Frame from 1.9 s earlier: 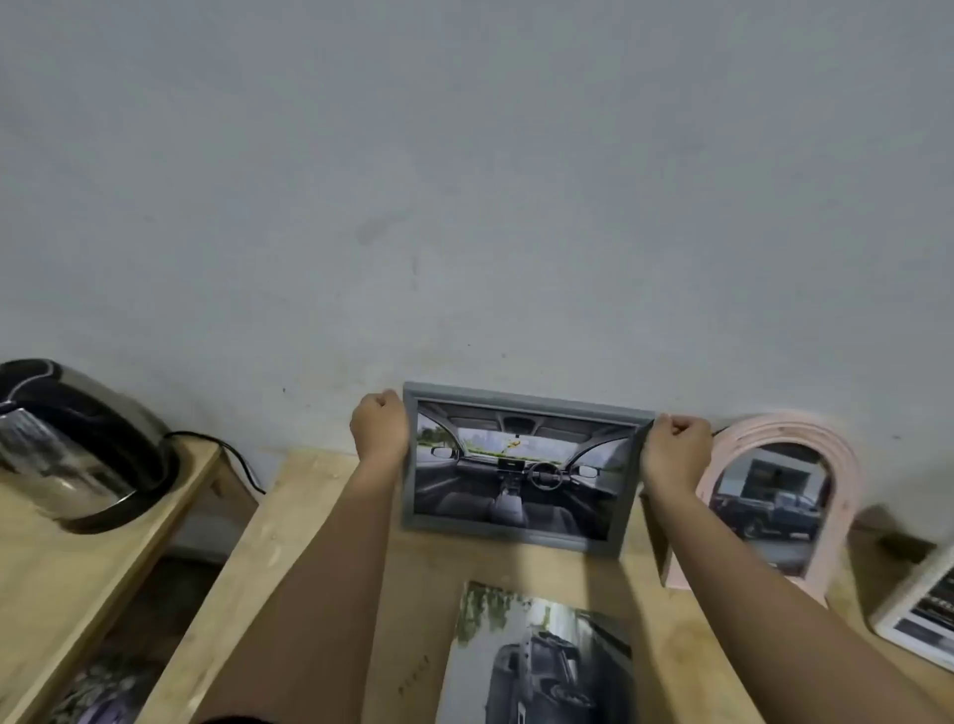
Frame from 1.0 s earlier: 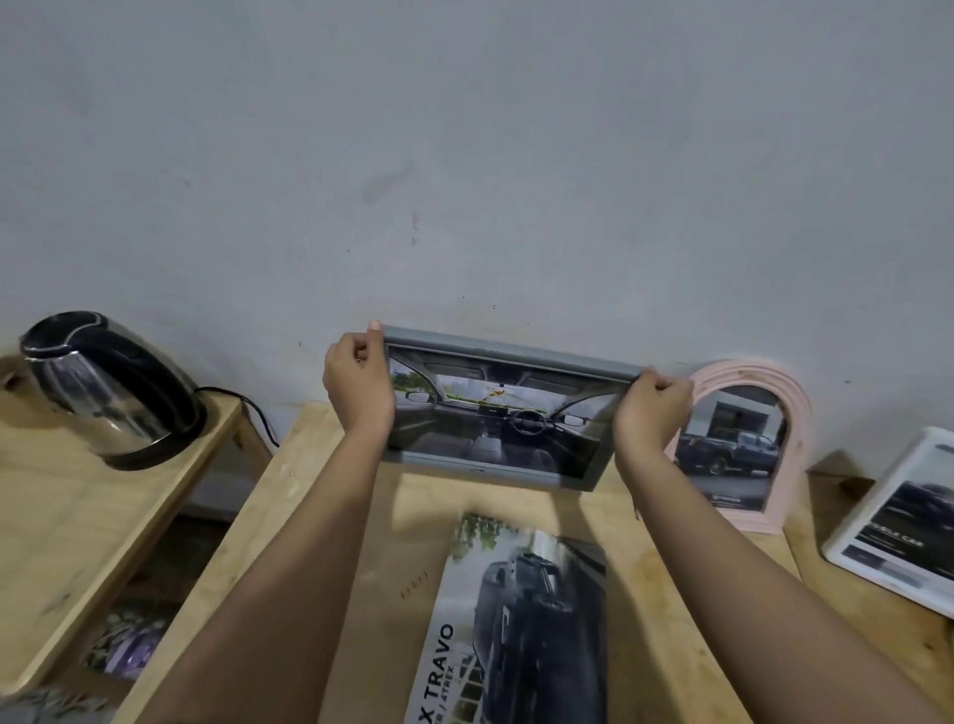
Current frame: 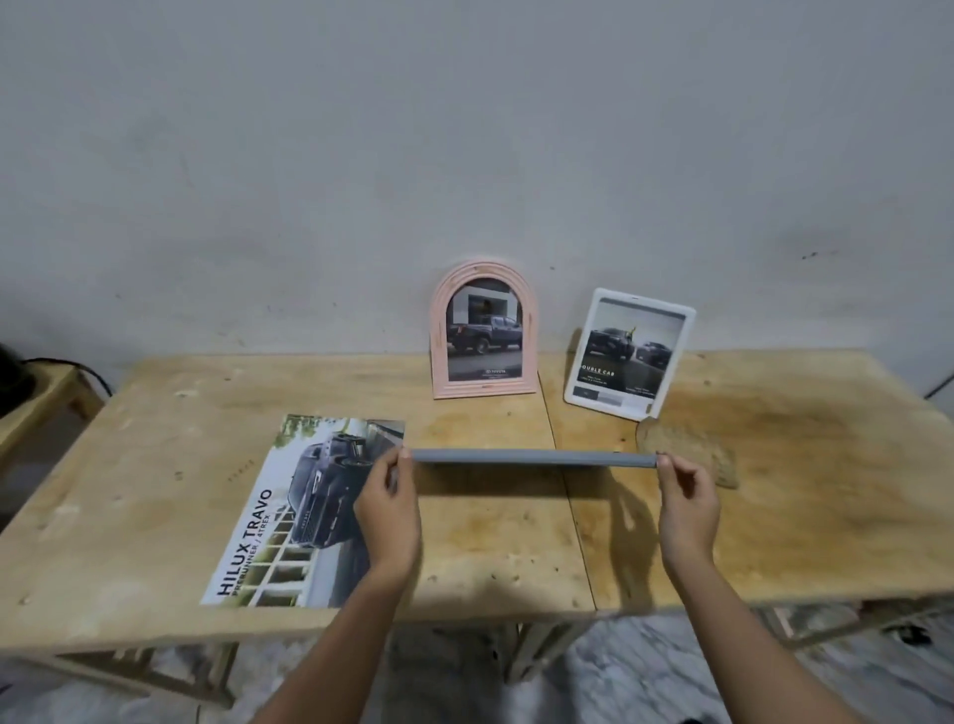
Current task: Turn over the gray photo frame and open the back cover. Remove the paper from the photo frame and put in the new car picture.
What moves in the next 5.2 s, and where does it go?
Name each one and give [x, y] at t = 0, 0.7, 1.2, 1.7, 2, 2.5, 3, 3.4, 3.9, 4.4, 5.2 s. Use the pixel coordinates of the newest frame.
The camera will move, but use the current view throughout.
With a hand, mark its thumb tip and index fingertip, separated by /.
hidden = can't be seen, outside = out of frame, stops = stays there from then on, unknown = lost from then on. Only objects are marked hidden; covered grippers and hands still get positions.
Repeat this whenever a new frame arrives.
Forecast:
gray rectangular photo frame: [532, 458] [524, 502] stops
stained brown backing board: hidden [521, 498] [521, 499] [525, 493] [528, 499] [527, 495] [522, 484] [557, 473] [746, 501] [774, 498] [783, 499]
car interior and powertrain brochure sheet: hidden hidden hidden hidden hidden [508, 546] [508, 546] [508, 546] [508, 546] [508, 546] [533, 488]
left hand: [404, 450]/[405, 447] [464, 578]/[422, 529] [467, 565]/[415, 524] [471, 568]/[420, 527] [470, 568]/[418, 524] [472, 570]/[423, 528] [462, 568]/[430, 534] [469, 563]/[426, 530] [475, 562]/[416, 532] [474, 561]/[415, 532] [485, 562]/[420, 531]
right hand: [665, 458]/[661, 456] [617, 547]/[624, 534] [582, 518]/[600, 535] [580, 516]/[587, 527] [579, 527]/[584, 530] [580, 518]/[583, 525] [540, 506]/[539, 500] [607, 494]/[604, 489] [764, 551]/[758, 550] [742, 513]/[746, 506] [601, 523]/[606, 514]

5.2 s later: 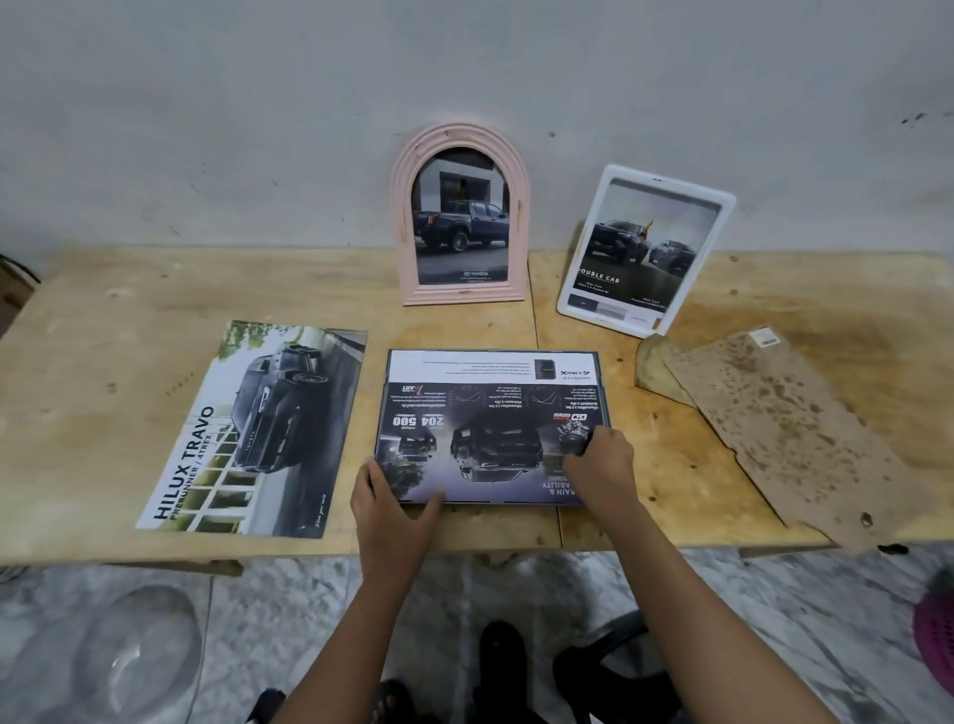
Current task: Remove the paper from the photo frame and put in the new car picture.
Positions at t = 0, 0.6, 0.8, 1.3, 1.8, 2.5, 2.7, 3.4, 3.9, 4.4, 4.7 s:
car interior and powertrain brochure sheet: [493, 425] [509, 425] [513, 425] [548, 421] [502, 379] [112, 345] [52, 398] [72, 434] [38, 434] stops
left hand: [441, 495]/[371, 460] [441, 490]/[367, 456] [440, 490]/[367, 457] [434, 488]/[370, 455] [385, 410]/[374, 395] [17, 444]/[5, 436] outside [19, 506]/outside [81, 427]/[66, 400] [212, 417]/[195, 406] [186, 399]/[184, 396]
right hand: [577, 457]/[584, 447] [616, 411]/[611, 419] [623, 409]/[615, 414] [666, 421]/[655, 411] [624, 374]/[620, 371] [184, 333]/[178, 325] [116, 369]/[116, 348] [94, 407]/[112, 367] [249, 355]/[258, 336] [317, 406]/[336, 398] [322, 398]/[319, 394]

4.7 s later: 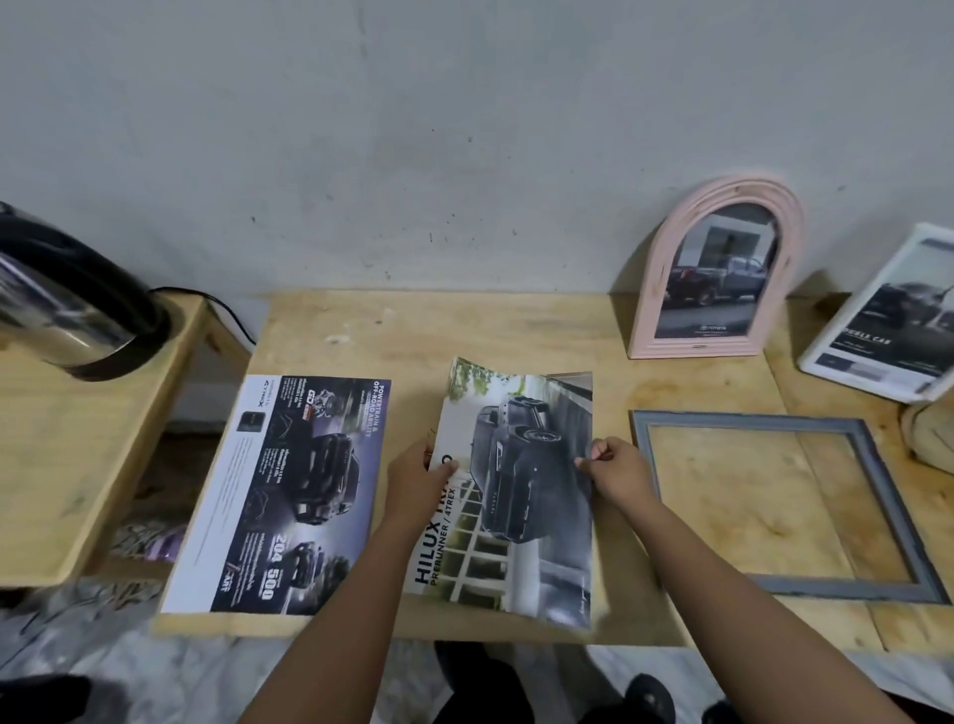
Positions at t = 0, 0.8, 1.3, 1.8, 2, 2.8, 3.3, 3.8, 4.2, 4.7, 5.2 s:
Hilux Travo car picture: [508, 488] [625, 385] [870, 468] [762, 511] [747, 506] [739, 495] [689, 477] stops
left hand: [452, 462]/[448, 458] [598, 374]/[624, 322] [887, 533]/outside [789, 594]/[771, 537] [772, 564]/[746, 510] [756, 550]/[730, 490] [796, 525]/[774, 495] outside outside/[942, 412] outside outside
right hand: [580, 462]/[594, 463] [707, 402]/[718, 396] outside [950, 565]/outside [929, 563]/[934, 566] [806, 547]/[811, 500] [885, 534]/[876, 514] outside outside outside outside

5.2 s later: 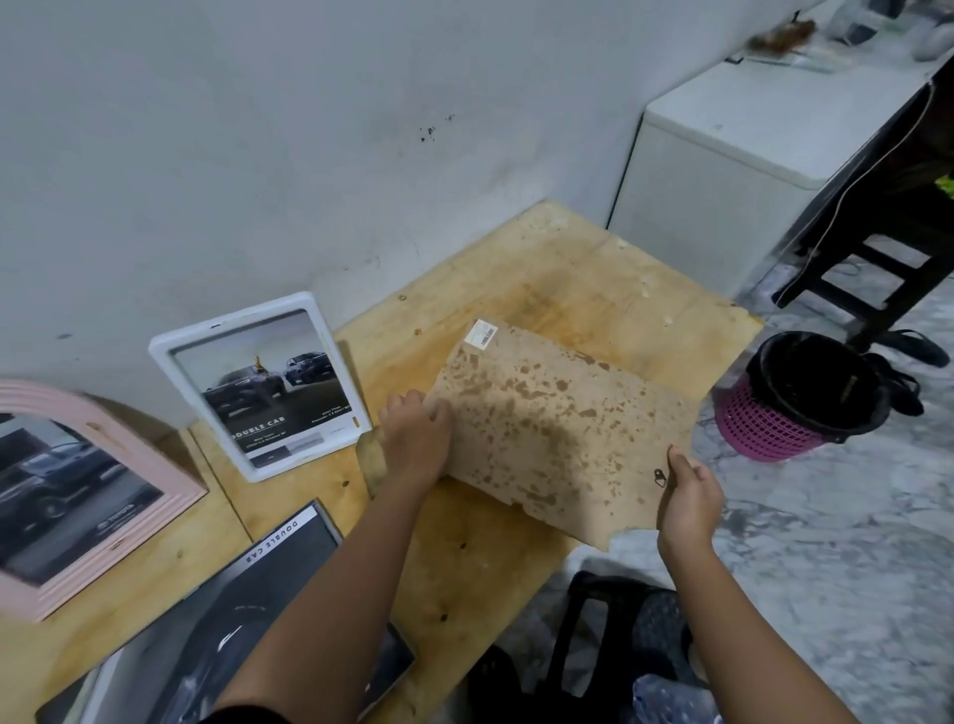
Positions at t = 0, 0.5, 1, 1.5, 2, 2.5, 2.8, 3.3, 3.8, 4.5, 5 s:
stained brown backing board: [559, 433] [368, 601] [231, 717] [223, 714] [227, 706] [219, 715] [223, 708] [230, 700] stops
left hand: [434, 398]/[425, 407] [199, 658]/[199, 700] outside outside outside outside outside outside outside/[164, 681] outside/[167, 684] outside
right hand: [667, 450]/[676, 473] [499, 550]/[497, 574] [337, 610]/[350, 576] [343, 621]/[357, 563] [315, 685]/[362, 583] outside/[303, 634] outside/[300, 630] outside/[289, 624] [289, 700]/[263, 557] [281, 707]/[282, 585] outside/[286, 595]

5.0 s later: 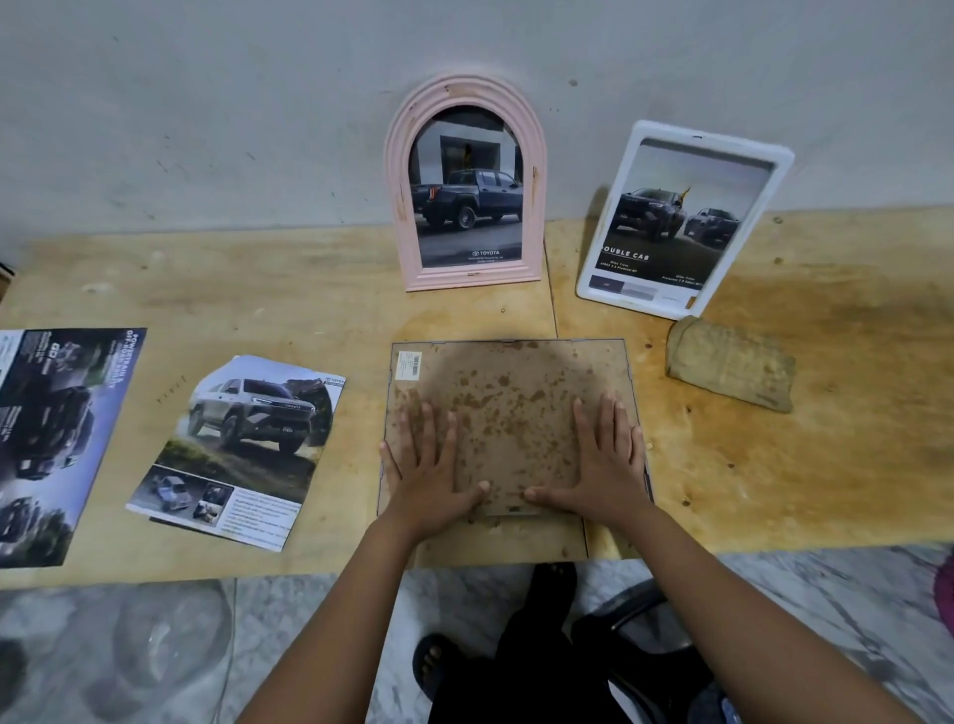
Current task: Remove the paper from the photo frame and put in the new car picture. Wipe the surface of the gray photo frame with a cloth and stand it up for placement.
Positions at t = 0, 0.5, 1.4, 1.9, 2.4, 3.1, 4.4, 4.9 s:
gray rectangular photo frame: [513, 427] [513, 427] [520, 379] [537, 374] [520, 404] stops
stained brown backing board: [513, 427] [513, 427] [520, 379] hidden hidden hidden hidden hidden
Hilux Travo car picture: hidden hidden hidden [531, 366] [518, 399] [515, 406] stops
tan wiping cloth: [730, 363] [730, 363] [730, 363] [730, 363] [730, 363] [733, 363] [495, 413] [438, 449]
left hand: [492, 484]/[447, 408] [452, 458]/[438, 410] [373, 399]/[385, 379] [361, 388]/[377, 369] [387, 444]/[394, 419] [390, 456]/[396, 420] [424, 381]/[472, 387] [409, 411]/[375, 388]
right hand: [527, 491]/[580, 392] [544, 447]/[579, 398] [638, 396]/[649, 385] [699, 390]/[683, 373] [657, 440]/[651, 421] [686, 388]/[692, 362] [503, 378]/[503, 364] [464, 454]/[474, 397]

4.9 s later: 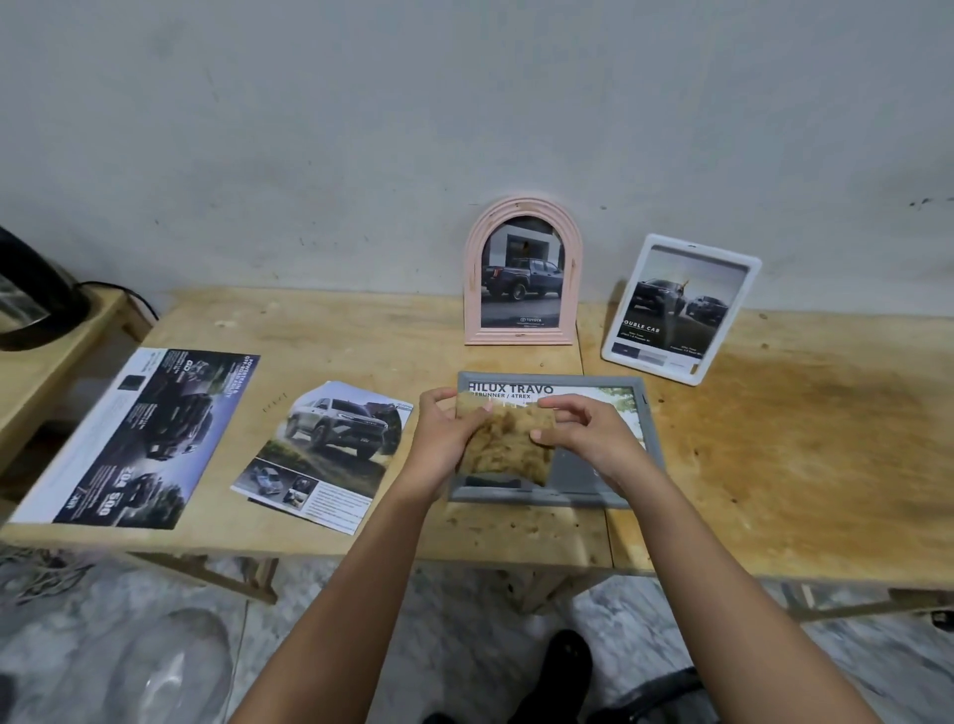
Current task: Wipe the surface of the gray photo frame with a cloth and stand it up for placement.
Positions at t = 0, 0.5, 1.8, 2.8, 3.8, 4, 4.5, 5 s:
tan wiping cloth: [505, 439] [538, 445] [450, 423] [460, 391] [460, 361] [458, 361] [461, 359] [528, 363]
left hand: [490, 403]/[464, 388] [513, 428]/[514, 426] [450, 484]/[445, 479] [441, 495]/[453, 486] [448, 455]/[452, 463] [449, 454]/[451, 450] [458, 413]/[451, 421] [458, 416]/[456, 425]
right hand: [526, 440]/[534, 403] [551, 436]/[545, 429] [449, 428]/[446, 434] [466, 404]/[449, 403] [466, 372]/[456, 376] [465, 373]/[457, 378] [468, 377]/[458, 370] [537, 374]/[527, 373]

